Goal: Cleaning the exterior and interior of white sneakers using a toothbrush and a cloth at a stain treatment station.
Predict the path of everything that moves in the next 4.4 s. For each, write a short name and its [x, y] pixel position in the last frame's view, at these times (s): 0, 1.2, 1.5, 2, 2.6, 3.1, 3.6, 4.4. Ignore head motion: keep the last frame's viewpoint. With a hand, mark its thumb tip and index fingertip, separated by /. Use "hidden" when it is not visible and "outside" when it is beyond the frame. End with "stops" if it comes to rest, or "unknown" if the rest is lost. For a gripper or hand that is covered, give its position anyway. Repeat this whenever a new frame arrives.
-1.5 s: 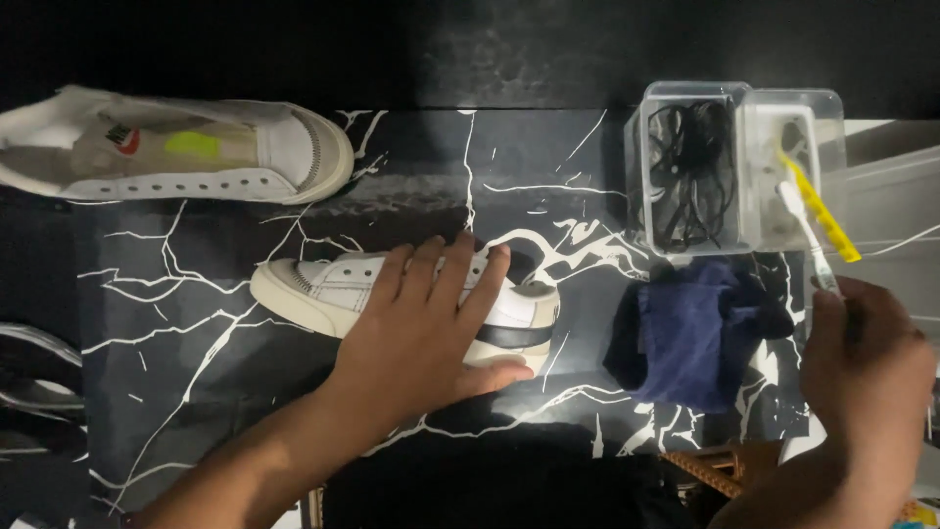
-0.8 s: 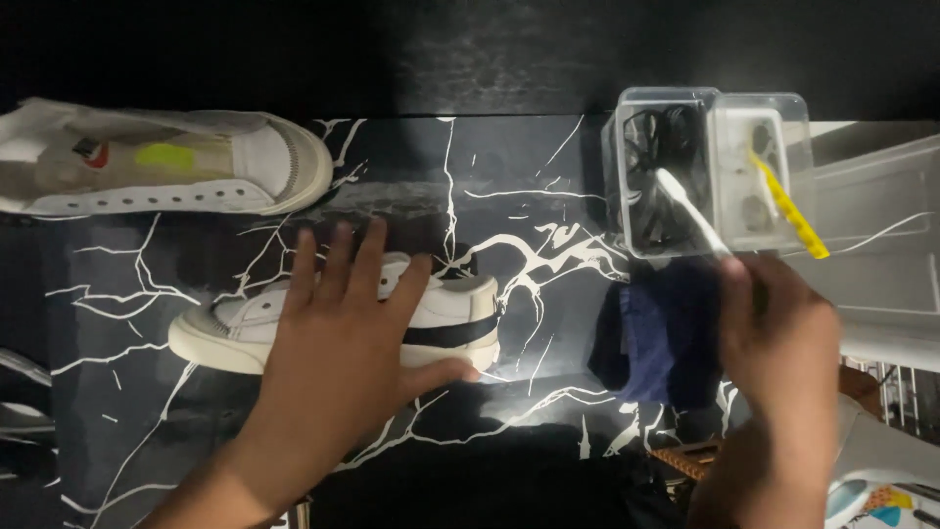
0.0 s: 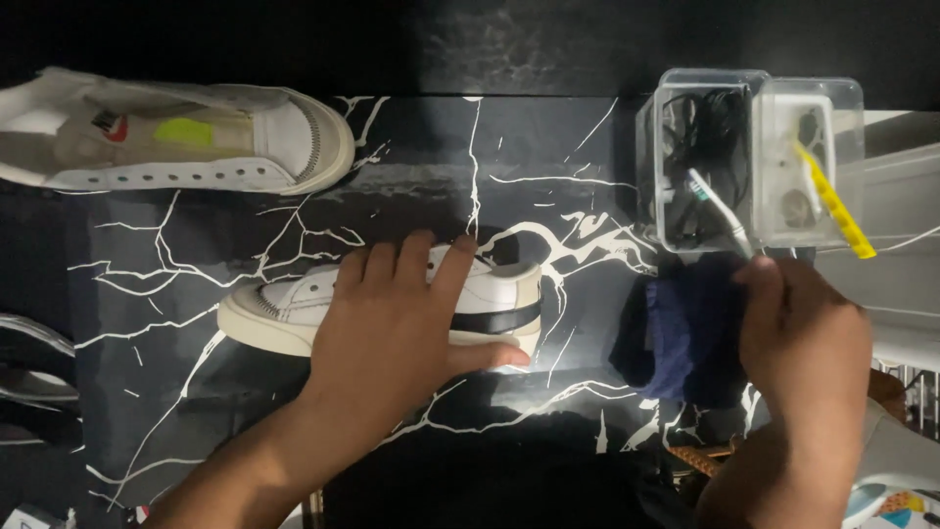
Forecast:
white Nike sneaker: [382, 309] [372, 305] [376, 304] [378, 308] [394, 279] [416, 248] [476, 260] [516, 309]
white and green toothbrush: [734, 228] [743, 232] [741, 233] [777, 230] [751, 224] [735, 225] [740, 233] [751, 239]
left hand: [525, 367]/[461, 246] [519, 373]/[513, 301] [516, 370]/[526, 278] [513, 360]/[450, 217] [370, 321]/[341, 256] [408, 301]/[379, 208] [494, 332]/[431, 223] [477, 316]/[500, 247]
right hand: [766, 267]/[742, 284] [770, 272]/[758, 281] [771, 273]/[752, 284] [809, 276]/[774, 281] [787, 268]/[761, 270] [766, 267]/[752, 263] [767, 275]/[765, 273] [765, 277]/[782, 285]

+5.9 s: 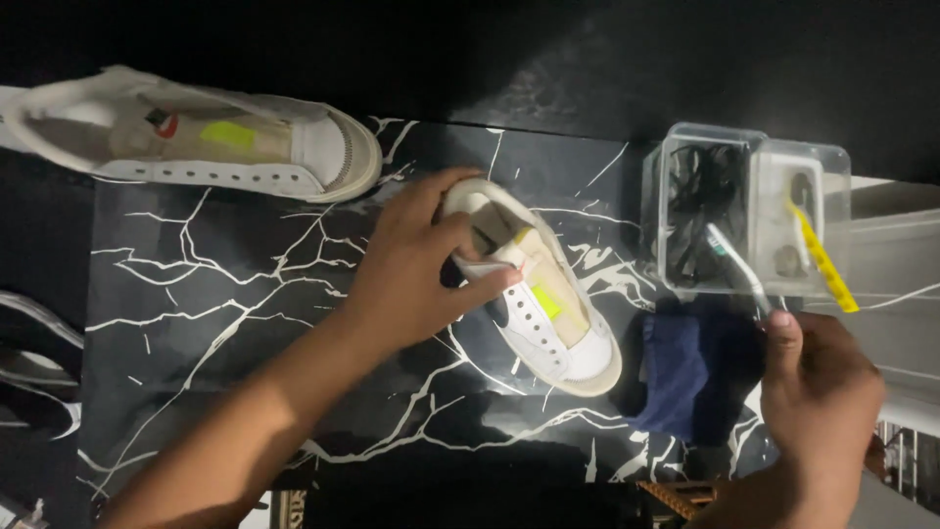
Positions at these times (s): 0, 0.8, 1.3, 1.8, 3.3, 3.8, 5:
white Nike sneaker: [532, 291] [525, 306] [508, 298] [509, 290] [518, 276] [517, 275] [525, 274]
white and green toothbrush: [750, 282] [778, 271] [758, 275] [784, 273] [589, 311] [588, 303] [591, 315]
left hand: [510, 275]/[471, 258] [487, 327]/[474, 234] [497, 300]/[447, 234] [495, 292]/[438, 242] [502, 282]/[420, 231] [507, 292]/[432, 232] [511, 338]/[442, 251]
right hand: [783, 317]/[777, 332] [807, 312]/[768, 320] [776, 314]/[769, 318] [816, 309]/[770, 324] [608, 366]/[609, 342] [613, 350]/[602, 330] [608, 357]/[604, 341]

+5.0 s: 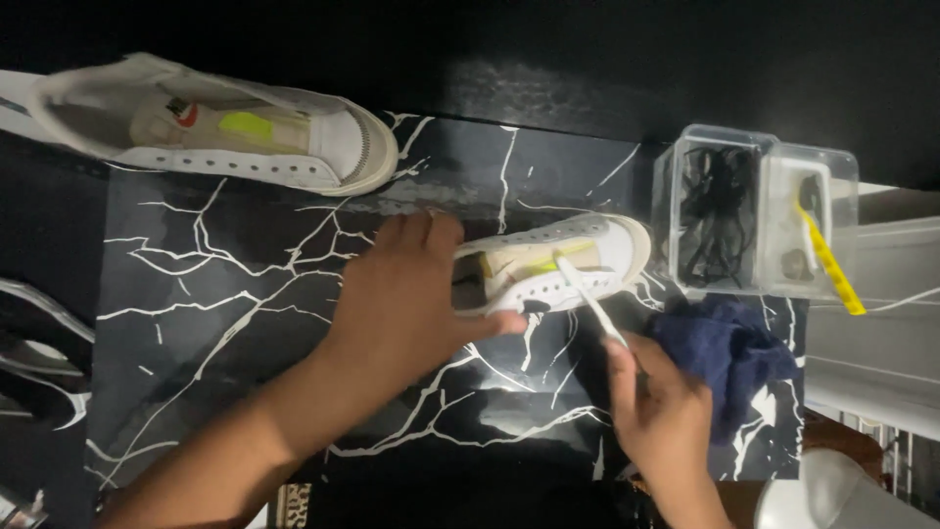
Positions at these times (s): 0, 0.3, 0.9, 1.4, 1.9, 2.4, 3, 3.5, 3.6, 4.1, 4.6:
white Nike sneaker: [536, 269] [523, 272] [543, 267] [544, 268] [536, 285] [516, 316] [525, 304] [526, 316] [527, 315] [522, 321] [523, 331]
white and green toothbrush: [599, 312] [636, 321] [615, 338] [704, 321] [810, 264] [788, 290] stops
dark blue cloth: [723, 360] [723, 360] [723, 360] [723, 360] [723, 360] [689, 365] [517, 344] [629, 344] [678, 356] [672, 391] [672, 391]
left hand: [520, 333]/[454, 244] [441, 294]/[448, 253] [528, 309]/[503, 295] [529, 299]/[508, 294] [502, 355]/[496, 287] [441, 355]/[473, 274] [455, 352]/[488, 271] [449, 358]/[484, 266] [451, 367]/[485, 274] [447, 322]/[474, 305] [439, 322]/[474, 298]
right hand: [615, 354]/[611, 338] [649, 372]/[638, 366] [629, 384]/[615, 385] [719, 370]/[694, 359] [808, 282]/[836, 273] [647, 388]/[698, 339] [491, 386]/[512, 343] [613, 382]/[639, 352] [669, 386]/[704, 361] [475, 448]/[480, 388] [690, 337]/[729, 326]

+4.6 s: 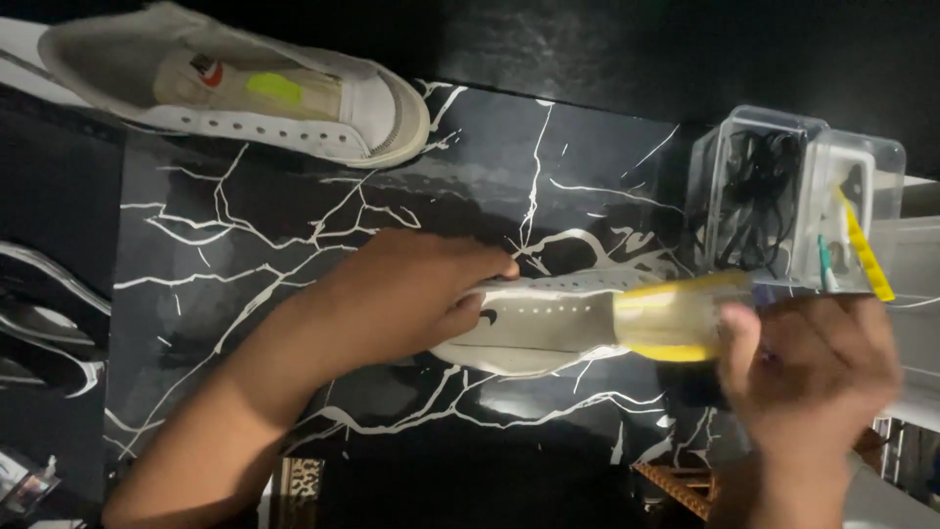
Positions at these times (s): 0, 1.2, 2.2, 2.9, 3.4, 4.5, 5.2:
white Nike sneaker: [558, 316] [537, 316] [535, 314] [534, 315] [539, 298] [539, 303] [546, 300]
left hand: [472, 304]/[507, 280] [475, 293]/[488, 262] [474, 297]/[466, 282] [478, 293]/[467, 279] [465, 271]/[466, 260] [477, 277]/[474, 255] [470, 280]/[469, 262]
right hand: [735, 327]/[773, 317] [501, 367]/[519, 284] [530, 371]/[520, 284] [529, 376]/[508, 296] [484, 344]/[481, 301] [503, 341]/[489, 287] [505, 361]/[489, 290]

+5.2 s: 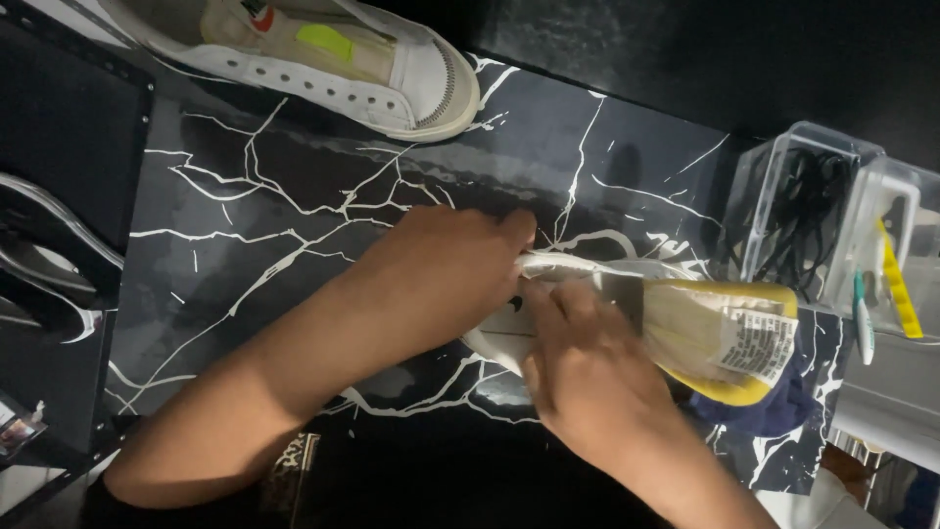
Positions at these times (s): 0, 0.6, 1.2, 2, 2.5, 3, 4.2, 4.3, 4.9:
white Nike sneaker: [585, 297] [581, 295] [589, 294] [608, 326] [605, 325] [606, 325] [597, 311] stops
left hand: [507, 268]/[507, 249] [498, 279]/[507, 257] [485, 280]/[507, 257] [541, 326]/[546, 339] [549, 319]/[561, 298] [565, 313]/[566, 305] [540, 385]/[587, 269] [540, 389]/[586, 273] [558, 374]/[547, 307]
right hand: [534, 354]/[525, 281] [535, 290]/[532, 293] [528, 299]/[539, 297] [574, 391]/[576, 387] [592, 404]/[574, 370] [572, 394]/[567, 401] [587, 379]/[566, 346] [558, 402]/[560, 336] [557, 371]/[580, 357]

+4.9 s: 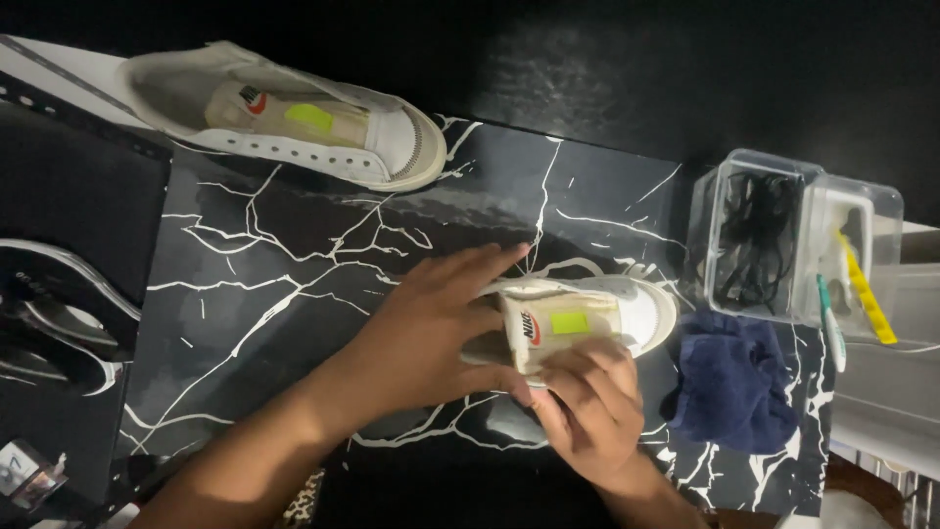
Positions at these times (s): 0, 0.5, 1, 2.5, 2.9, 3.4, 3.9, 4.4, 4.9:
white Nike sneaker: [558, 326] [557, 321] [546, 295] [576, 165] stops
white Nike sneaker: [282, 119] [282, 119] [282, 119] [282, 119] [296, 121] [298, 270] [512, 340] [518, 308] [521, 318]
left hand: [525, 392]/[515, 331] [534, 355]/[504, 332] [521, 349]/[526, 251] [362, 171]/[319, 99] [226, 157]/[198, 132] [207, 277]/[185, 262] [443, 283]/[436, 289] [467, 269]/[470, 209] [475, 277]/[466, 222]
right hand: [527, 390]/[547, 376] [521, 382]/[584, 344] [643, 345]/[665, 327] [571, 364]/[641, 310] [580, 407]/[562, 390] [679, 406]/[676, 384] [635, 366]/[630, 344] [609, 377]/[590, 394] [594, 403]/[634, 338]

